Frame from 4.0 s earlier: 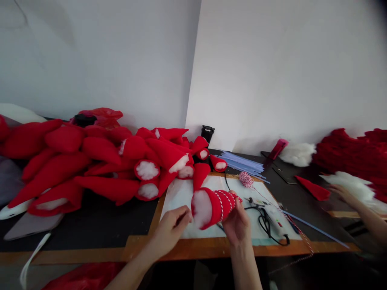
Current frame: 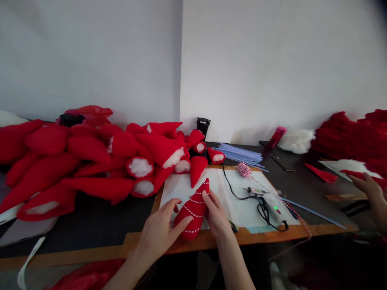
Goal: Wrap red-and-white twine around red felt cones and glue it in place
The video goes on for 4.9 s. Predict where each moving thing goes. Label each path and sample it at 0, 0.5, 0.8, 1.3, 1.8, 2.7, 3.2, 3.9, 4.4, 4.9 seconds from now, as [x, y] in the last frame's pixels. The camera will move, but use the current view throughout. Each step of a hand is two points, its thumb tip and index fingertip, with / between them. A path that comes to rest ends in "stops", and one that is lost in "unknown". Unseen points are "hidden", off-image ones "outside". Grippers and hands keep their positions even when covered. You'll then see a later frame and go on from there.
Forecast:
red felt cone with twine spiral: [193, 211] [204, 197] [201, 196] [203, 229] [209, 230] [211, 237] [212, 208] [205, 194] [203, 207] [202, 209]
red-and-white twine strand: [179, 209] [193, 245] [200, 240] [181, 223] [154, 213] [155, 210] [173, 211] [187, 213] [184, 206] [185, 209]
left hand: [187, 216]/[181, 204] [181, 264]/[183, 274] [203, 250]/[203, 243] [183, 217]/[178, 233] [121, 178]/[115, 173] [125, 193]/[117, 190] [170, 210]/[172, 211] [181, 220]/[182, 227] [181, 205]/[179, 214] [181, 209]/[182, 214]
right hand: [204, 192]/[200, 187] [221, 185]/[220, 179] [219, 187]/[217, 180] [218, 196]/[211, 192] [217, 203]/[213, 192] [230, 198]/[218, 196] [231, 186]/[215, 181] [223, 191]/[224, 181] [224, 193]/[222, 183] [222, 194]/[219, 185]

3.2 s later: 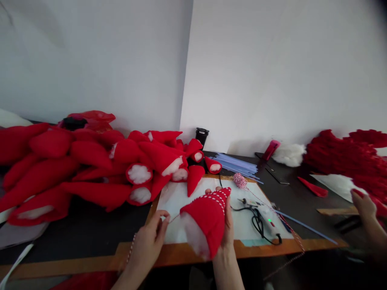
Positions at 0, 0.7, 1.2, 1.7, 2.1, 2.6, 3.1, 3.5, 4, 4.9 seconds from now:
red felt cone with twine spiral: [209, 217] [201, 203] [199, 217] [198, 219] [210, 234] [228, 245] [196, 232] [205, 234] [206, 232] [202, 234]
red-and-white twine strand: [169, 220] [184, 221] [181, 215] [182, 218] [190, 225] [208, 246] [193, 241] [186, 250] [183, 242] [182, 234]
left hand: [166, 219]/[168, 220] [178, 228]/[179, 235] [179, 213]/[176, 223] [179, 217]/[179, 223] [187, 218]/[185, 228] [198, 248]/[207, 244] [183, 254]/[192, 240] [179, 248]/[187, 247] [176, 240]/[185, 237] [181, 240]/[187, 228]
right hand: [227, 196]/[212, 191] [219, 201]/[220, 191] [220, 203]/[219, 193] [219, 204]/[216, 195] [227, 202]/[218, 197] [230, 204]/[227, 196] [220, 212]/[205, 208] [214, 214]/[214, 203] [222, 209]/[211, 202] [203, 237]/[209, 203]

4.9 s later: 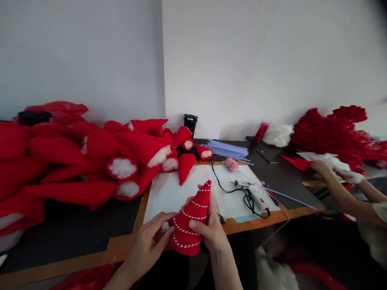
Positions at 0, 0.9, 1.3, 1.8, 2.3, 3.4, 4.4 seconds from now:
red felt cone with twine spiral: [193, 220] [194, 223] [192, 221] [188, 218] [188, 217] [203, 212] [178, 210]
red-and-white twine strand: [174, 222] [176, 224] [175, 223] [169, 227] [168, 229] [178, 225] [174, 219]
small green thread snips: [221, 219] [221, 219] [221, 219] [221, 219] [221, 219] hidden [201, 209]
left hand: [173, 227]/[179, 215] [176, 228]/[181, 218] [175, 226]/[179, 217] [170, 223]/[177, 205] [183, 229]/[183, 212] [172, 218]/[170, 225] [165, 227]/[172, 219]
right hand: [193, 222]/[199, 190] [209, 195]/[197, 196] [202, 202]/[195, 200] [198, 205]/[194, 197] [204, 202]/[195, 192] [215, 209]/[203, 199] [213, 206]/[209, 199]

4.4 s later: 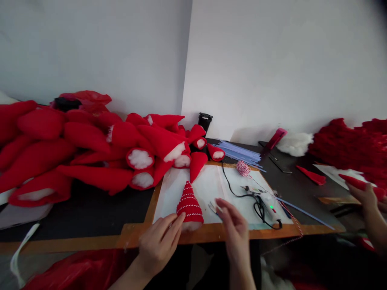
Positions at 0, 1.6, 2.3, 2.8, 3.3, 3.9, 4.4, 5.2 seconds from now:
red-and-white twine strand: [186, 215] [191, 214] [190, 214] [194, 214] stops
white hot glue gun: [269, 203] hidden [228, 239] [223, 224] [221, 221] [223, 222] [225, 214] [217, 205]
left hand: [176, 222]/[184, 215] [182, 221]/[189, 216] [183, 222]/[190, 217] [182, 223]/[189, 222] stops

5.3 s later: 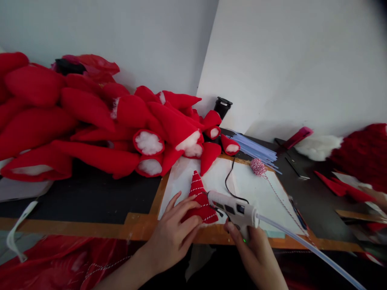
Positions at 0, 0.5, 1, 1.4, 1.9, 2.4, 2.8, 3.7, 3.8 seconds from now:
red-and-white twine strand: [209, 217] [209, 217] [209, 217] [209, 217] [209, 217] [209, 217] [209, 217] [198, 224] [198, 224]
white hot glue gun: [233, 209] [239, 212] [230, 206] [230, 205] [226, 195] [228, 193] [255, 188] [278, 203] [278, 203]
small green thread snips: [233, 213] [233, 213] [233, 213] [233, 213] [233, 213] [233, 213] [233, 213] [239, 213] [233, 237]
left hand: [194, 222]/[202, 225] [197, 224]/[203, 227] [196, 225]/[202, 229] [196, 225]/[202, 228] [196, 221]/[202, 227] [193, 220]/[200, 227] [192, 220]/[200, 225] [190, 229]/[195, 225] [188, 230]/[195, 228]
right hand: [230, 226]/[229, 221] [235, 228]/[235, 224] [227, 221]/[226, 216] [227, 221]/[226, 215] [223, 207]/[223, 203] [226, 204]/[223, 198] [251, 197]/[252, 205] [242, 218]/[233, 220] [234, 230]/[223, 230]

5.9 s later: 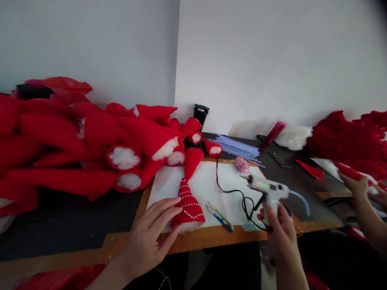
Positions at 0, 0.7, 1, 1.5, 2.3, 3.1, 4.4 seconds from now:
red-and-white twine strand: [192, 217] [199, 212] [199, 212] [199, 209] [198, 209] [193, 213] [193, 211]
white hot glue gun: [269, 191] [250, 255] [238, 250] [236, 243] [261, 208] [263, 213] [263, 213]
left hand: [176, 221]/[183, 208] [192, 210]/[195, 210] [193, 210]/[198, 211] [190, 210]/[198, 210] [190, 211]/[197, 204] [184, 210]/[188, 209] [181, 218]/[188, 215]
right hand: [266, 206]/[263, 204] [240, 261]/[238, 247] [230, 255]/[231, 245] [229, 253]/[231, 243] [257, 213]/[263, 221] [203, 216]/[196, 212] [198, 217]/[195, 221]

